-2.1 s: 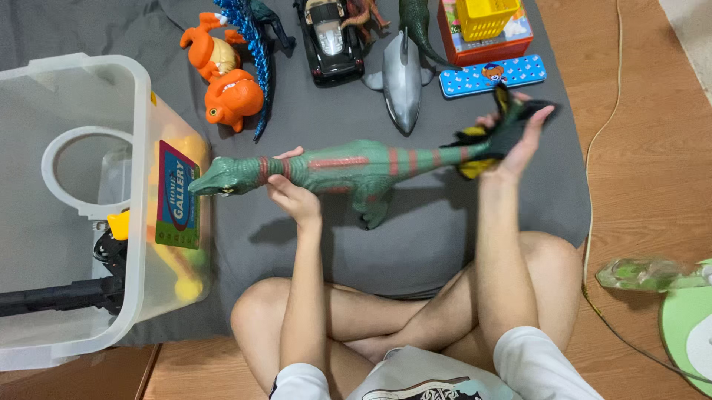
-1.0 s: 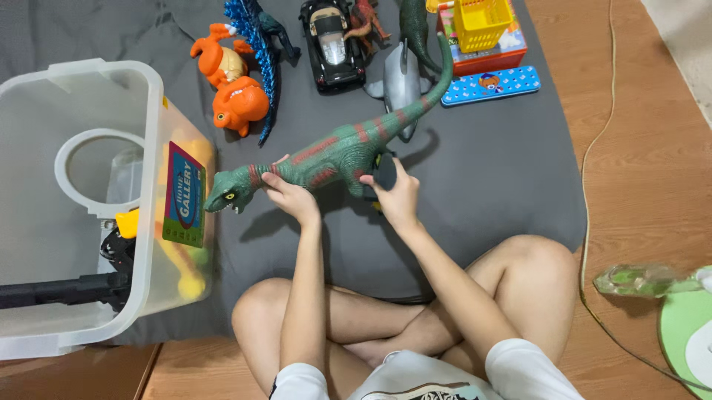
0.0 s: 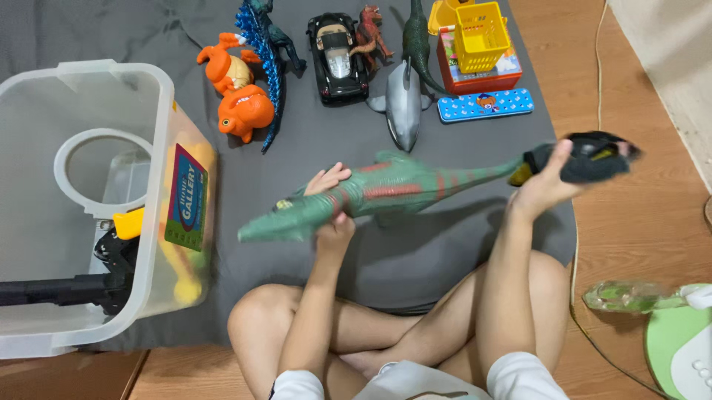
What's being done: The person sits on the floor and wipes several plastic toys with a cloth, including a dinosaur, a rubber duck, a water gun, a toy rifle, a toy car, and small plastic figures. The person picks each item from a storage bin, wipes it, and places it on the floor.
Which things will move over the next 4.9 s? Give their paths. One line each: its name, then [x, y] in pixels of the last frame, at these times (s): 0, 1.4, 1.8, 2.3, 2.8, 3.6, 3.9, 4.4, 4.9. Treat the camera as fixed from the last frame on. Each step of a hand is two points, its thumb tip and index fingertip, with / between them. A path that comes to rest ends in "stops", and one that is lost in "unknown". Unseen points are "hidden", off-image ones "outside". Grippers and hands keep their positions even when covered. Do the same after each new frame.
large green dinosaur with red stripes: [384, 189] [383, 187] [382, 201] [386, 192] [374, 207] [379, 202] [387, 194] [375, 214] [395, 216]
dark grey and yellow cloth: [578, 159] [431, 164] [395, 200] [422, 162] [384, 196] [388, 189] [421, 166] [382, 242] [438, 234]
left hand: [344, 215]/[335, 183] [402, 215]/[386, 187] [389, 222]/[378, 199] [393, 221]/[380, 197] [383, 224]/[371, 195] [383, 223]/[373, 188] [366, 224]/[380, 188] [406, 226]/[399, 200] [400, 221]/[405, 206]
right hand: [562, 145]/[599, 151] [428, 151]/[426, 154] [398, 204]/[393, 176] [418, 156]/[410, 154] [380, 209]/[372, 185] [393, 209]/[379, 186] [419, 168]/[410, 158] [376, 264]/[376, 228] [429, 206]/[414, 202]

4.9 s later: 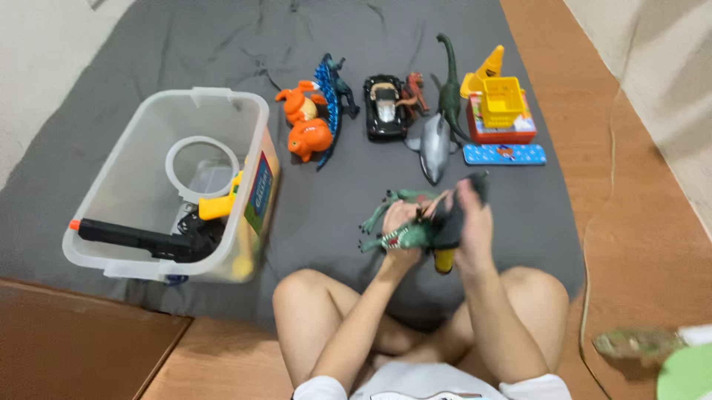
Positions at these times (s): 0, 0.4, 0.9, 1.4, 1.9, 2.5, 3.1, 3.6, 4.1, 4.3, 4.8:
large green dinosaur with red stripes: [418, 217] [428, 221] [437, 241] [423, 243] [414, 208] [413, 195] [384, 177] [354, 220] [366, 225] [370, 215] [378, 158]
dark grey and yellow cloth: [453, 222] [419, 252] [487, 234] [457, 241] [437, 202] [446, 212] [432, 225] [407, 224] [420, 261] [434, 262] [394, 233]
left hand: [422, 221]/[427, 209] [437, 238]/[435, 221] [438, 240]/[443, 220] [419, 236]/[423, 222] [405, 211]/[410, 194] [397, 169]/[385, 164] [351, 156]/[341, 153] [309, 219]/[323, 201] [302, 217]/[334, 197] [310, 205]/[335, 190] [374, 129]/[348, 115]
right hand: [446, 197]/[435, 197] [411, 247]/[419, 239] [513, 218]/[481, 205] [494, 199]/[459, 206] [452, 163]/[434, 178] [451, 196]/[452, 197] [429, 214]/[434, 210] [363, 243]/[362, 207] [424, 251]/[423, 239] [424, 249]/[438, 232] [386, 234]/[399, 214]

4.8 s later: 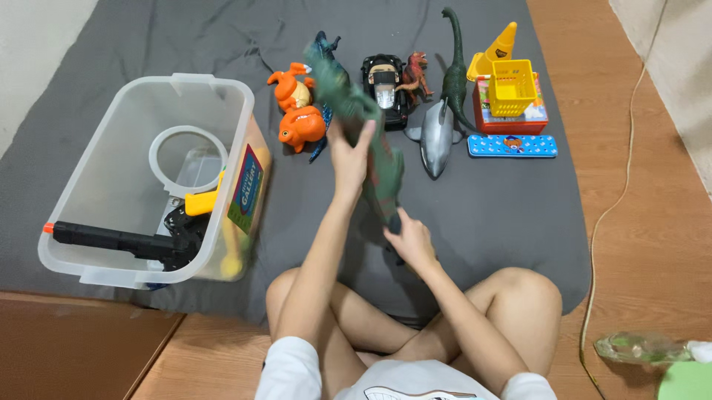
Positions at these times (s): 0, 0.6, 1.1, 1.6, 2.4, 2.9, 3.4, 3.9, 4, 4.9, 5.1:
large green dinosaur with red stripes: [375, 156] [353, 103] [358, 87] [341, 88] stops
dark grey and yellow cloth: [393, 228] [377, 210] [360, 195] [375, 187] [314, 180] [262, 158] [283, 185] [272, 155] [306, 154] [420, 198] [392, 218]
yellow toy snake with orange tail: hidden hidden hidden hidden hidden [246, 242] [243, 248] [236, 193] [251, 179] [379, 170] [402, 176]
clear plastic storage bin: [159, 183] [159, 183] [159, 183] [159, 183] [168, 185] [203, 174] [206, 175] [180, 175] [169, 172] [149, 178] [149, 178]
left hand: [371, 124]/[344, 107] [372, 148]/[334, 115] [365, 133]/[334, 98] [352, 162]/[334, 148] [242, 237]/[220, 242] [270, 262]/[264, 256] [267, 261]/[261, 256] [265, 249]/[239, 253] [248, 237]/[225, 246] [365, 200]/[381, 204] [383, 215]/[380, 206]
right hand: [385, 229]/[398, 208] [364, 184]/[371, 164] [353, 167]/[364, 152] [383, 171]/[373, 168] [333, 159]/[317, 154] [259, 149]/[242, 143] [268, 226]/[265, 216] [272, 186]/[276, 172] [299, 171]/[305, 160] [437, 164]/[405, 155] [384, 192]/[393, 171]

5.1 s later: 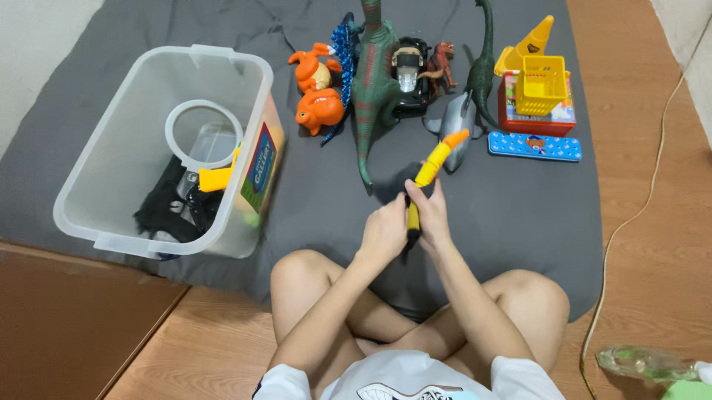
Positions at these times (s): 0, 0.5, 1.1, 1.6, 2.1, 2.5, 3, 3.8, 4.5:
dark grey and yellow cloth: [415, 211] [472, 182] [402, 198] [475, 186] [503, 182] [414, 201] [446, 207] [464, 202] [467, 184]
yellow toy snake with orange tail: [429, 169] [443, 216] [424, 176] [454, 215] [420, 192] [433, 173] [444, 210] [439, 225] [433, 203]
left hand: [406, 208]/[402, 198] [418, 224]/[427, 247] [402, 220]/[400, 197] [433, 223]/[441, 243] [404, 205]/[417, 224] [411, 215]/[408, 215] [435, 231]/[439, 251] [428, 225]/[433, 249] [415, 200]/[424, 227]
right hand: [410, 184]/[419, 164] [489, 155]/[489, 161] [406, 190]/[416, 181] [482, 163]/[493, 155] [548, 168]/[520, 158] [409, 188]/[420, 173] [457, 179]/[449, 164] [490, 176]/[480, 167] [484, 149]/[477, 141]

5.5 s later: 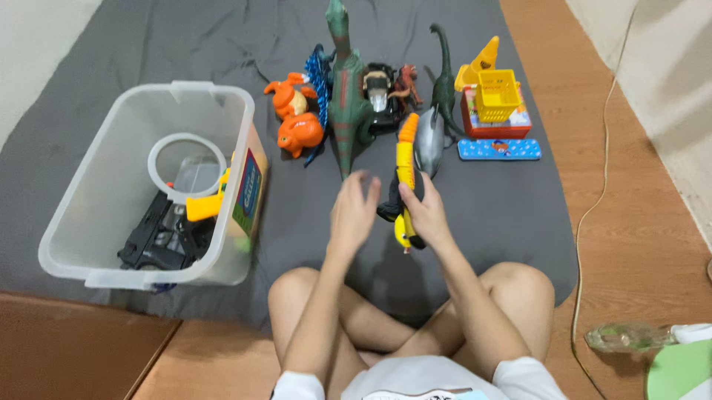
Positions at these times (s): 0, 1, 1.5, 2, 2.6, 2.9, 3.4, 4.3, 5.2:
dark grey and yellow cloth: [400, 207] [408, 200] [444, 213] [420, 230] [428, 230] [434, 209] [445, 199] [436, 194] [453, 237]
yellow toy snake with orange tail: [405, 176] [388, 201] [384, 190] [381, 188] [383, 184] [400, 183] [378, 198] [379, 203] [388, 191]
left hand: [379, 180]/[367, 174] [374, 172]/[384, 177] [363, 154]/[374, 158] [366, 148]/[378, 155] [359, 150]/[370, 155] [367, 175]/[377, 179] [392, 192]/[389, 170] [382, 197]/[391, 182] [394, 202]/[391, 192]
right hand: [400, 184]/[403, 176] [403, 193]/[411, 202] [449, 188]/[446, 169] [413, 210]/[414, 202] [421, 198]/[424, 202] [446, 173]/[442, 178] [469, 161]/[461, 159] [461, 165]/[445, 145] [437, 210]/[423, 199]

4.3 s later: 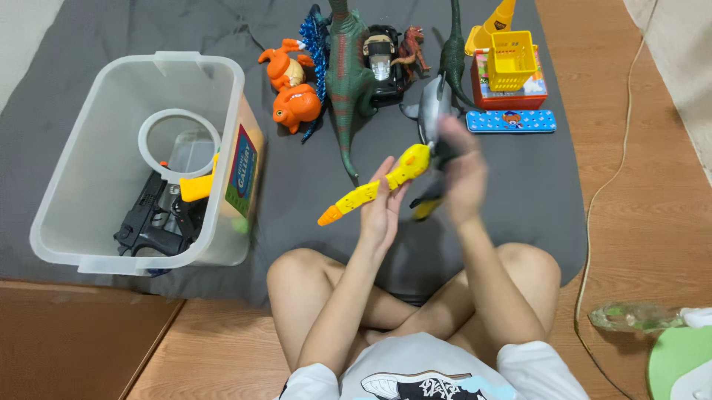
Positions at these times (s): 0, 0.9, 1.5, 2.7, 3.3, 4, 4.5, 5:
dark grey and yellow cloth: [437, 178] [455, 221] [435, 196] [446, 186] [368, 214] [348, 187] [357, 170] [350, 174]
yellow toy snake with orange tail: [376, 188] [385, 174] [415, 142] [403, 117] stops
yellow water gun: [205, 183] [205, 183] [205, 183] [205, 183] [205, 183] [205, 183] [257, 164] [203, 117]
left hand: [380, 179]/[390, 162] [393, 184]/[390, 173] [413, 146]/[419, 149] [397, 155]/[395, 149] [338, 205]/[340, 208] [175, 203]/[177, 192] [243, 201]/[231, 174] [205, 165]/[187, 152]
right hand: [466, 146]/[449, 122] [439, 192]/[424, 180] [428, 186]/[431, 170] [457, 181]/[457, 165] [395, 168]/[374, 172] [385, 146]/[351, 146] [373, 173]/[361, 163] [376, 173]/[357, 164]

